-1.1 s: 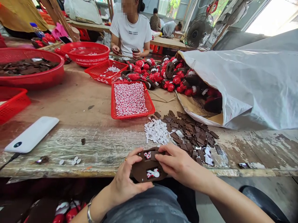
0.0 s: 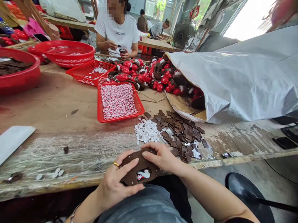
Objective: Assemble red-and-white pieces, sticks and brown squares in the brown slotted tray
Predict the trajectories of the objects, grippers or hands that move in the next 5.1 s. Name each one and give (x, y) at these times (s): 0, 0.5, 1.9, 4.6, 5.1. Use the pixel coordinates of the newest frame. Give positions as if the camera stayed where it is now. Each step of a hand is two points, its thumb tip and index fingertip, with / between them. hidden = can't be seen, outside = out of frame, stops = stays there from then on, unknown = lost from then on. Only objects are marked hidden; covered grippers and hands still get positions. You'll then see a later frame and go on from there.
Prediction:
brown square cover: hidden (167, 135) (142, 172) hidden hidden
left hand: (140, 180)/(138, 161) (137, 178)/(135, 159) (140, 179)/(131, 160) outside unknown
right hand: (144, 153)/(141, 150) (170, 132)/(169, 133) (148, 176)/(141, 174) unknown

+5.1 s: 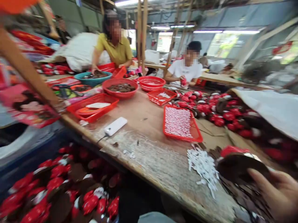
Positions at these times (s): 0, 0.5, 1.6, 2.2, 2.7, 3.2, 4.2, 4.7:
red figurine with brown oval slotted base: hidden (196, 179) (191, 188) (187, 177) (188, 188) stops
bunch of red-and-white pieces: hidden hidden (188, 130) (190, 129) (193, 132) (191, 144) (185, 177) (185, 177)

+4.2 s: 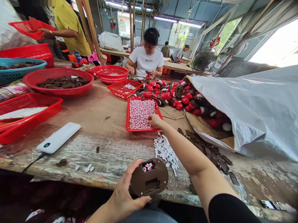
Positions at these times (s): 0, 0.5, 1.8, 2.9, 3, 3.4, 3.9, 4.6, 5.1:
small white stick: hidden hidden hidden hidden hidden hidden (174, 162) (152, 187) (153, 186)
right hand: (145, 123)/(147, 123) (150, 120)/(149, 121) (149, 124)/(149, 123) (149, 130)/(146, 130) (149, 161)/(142, 162) (155, 206)/(147, 178) (178, 167)/(176, 167) (158, 196)/(154, 195) (184, 158)/(183, 158)

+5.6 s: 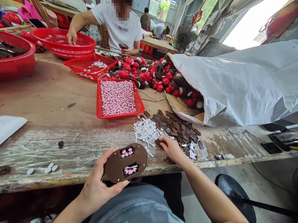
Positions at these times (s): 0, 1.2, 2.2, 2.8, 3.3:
red figurine with brown oval slotted base: (126, 163) (127, 167) (136, 150) (132, 165) (131, 164)
brown square cover: (159, 143) (127, 156) (135, 146) (131, 156) (130, 155)
left hand: (122, 175)/(111, 149) (123, 176)/(123, 158) (130, 170)/(130, 153) (126, 175)/(126, 158) (126, 175)/(126, 158)
right hand: (161, 144)/(159, 142) (134, 156)/(127, 148) (165, 121)/(164, 122) (159, 153)/(152, 146) (159, 155)/(157, 150)

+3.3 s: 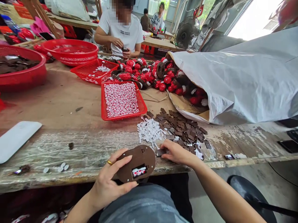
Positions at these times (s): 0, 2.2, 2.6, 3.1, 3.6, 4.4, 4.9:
red figurine with brown oval slotted base: hidden hidden hidden hidden (177, 102) (124, 152) (122, 157)
right hand: (163, 155)/(161, 150) (156, 132)/(157, 119) unknown

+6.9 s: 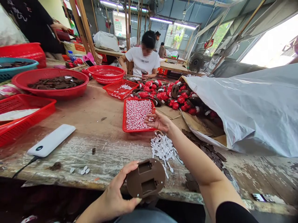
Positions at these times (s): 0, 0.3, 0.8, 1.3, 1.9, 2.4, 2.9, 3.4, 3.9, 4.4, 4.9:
red figurine with brown oval slotted base: (146, 178) (144, 177) (147, 179) (148, 177) (147, 177) (146, 176) (149, 169) (149, 173) (148, 179) (147, 177) (144, 177)
bunch of red-and-white pieces: (150, 120) (149, 133) (146, 168) (147, 166) (145, 166) (145, 166) (147, 164) (147, 166) (146, 168) stops
left hand: (132, 194)/(136, 166) (134, 192)/(133, 162) (135, 195)/(136, 164) (139, 197)/(138, 161) (136, 192)/(135, 161) (137, 195)/(137, 162) (143, 198)/(140, 161) (144, 195)/(140, 161) (135, 196)/(137, 165) (135, 195)/(137, 163) (138, 193)/(136, 163)
right hand: (152, 112)/(147, 116) (143, 148)/(138, 148) (149, 127)/(146, 124) (148, 119)/(144, 120) (149, 152)/(141, 148) (150, 125)/(149, 122) (149, 119)/(147, 118) (150, 118)/(151, 114) (158, 111)/(153, 113) (151, 120)/(151, 116) (152, 201)/(140, 198)

